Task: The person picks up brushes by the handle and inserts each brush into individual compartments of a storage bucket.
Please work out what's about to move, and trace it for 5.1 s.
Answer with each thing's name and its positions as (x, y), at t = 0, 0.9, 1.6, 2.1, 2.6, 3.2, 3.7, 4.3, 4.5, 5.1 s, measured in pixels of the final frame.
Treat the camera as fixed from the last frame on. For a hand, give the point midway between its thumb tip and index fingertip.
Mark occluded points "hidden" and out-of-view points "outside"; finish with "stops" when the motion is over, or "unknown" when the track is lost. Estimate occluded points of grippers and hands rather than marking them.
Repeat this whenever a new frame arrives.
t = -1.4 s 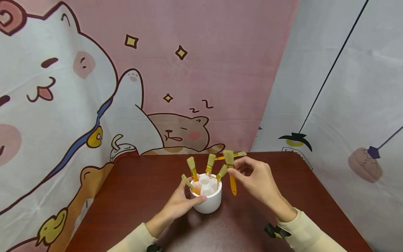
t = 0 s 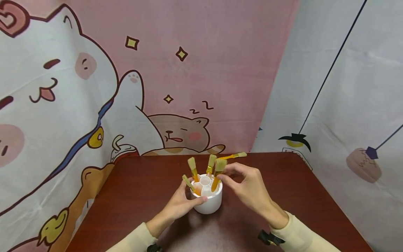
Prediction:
orange-handled paintbrush: (218, 174) (213, 178) (210, 184) (208, 185) (206, 188) (206, 190) (205, 192) (205, 192) (204, 193) (199, 190)
right hand: (224, 176) (219, 181) (215, 185) (214, 187) (213, 189) (213, 192) (212, 194) (215, 191) (217, 187) (230, 167)

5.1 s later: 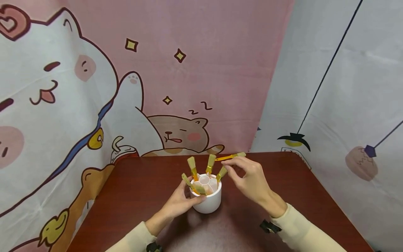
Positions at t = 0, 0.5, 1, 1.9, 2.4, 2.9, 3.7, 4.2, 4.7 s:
orange-handled paintbrush: (230, 157) (230, 157) (230, 157) (230, 157) (238, 169) (241, 166) (246, 165) (246, 164) (243, 166)
right hand: (229, 166) (239, 154) (239, 156) (236, 159) (239, 164) (243, 167) stops

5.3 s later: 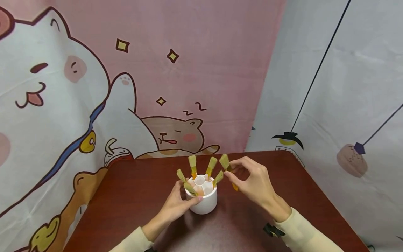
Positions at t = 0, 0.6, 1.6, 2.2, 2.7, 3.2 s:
orange-handled paintbrush: (229, 173) (219, 173) (208, 184) (207, 189) stops
right hand: (233, 171) (225, 176) (213, 185) (213, 193) stops

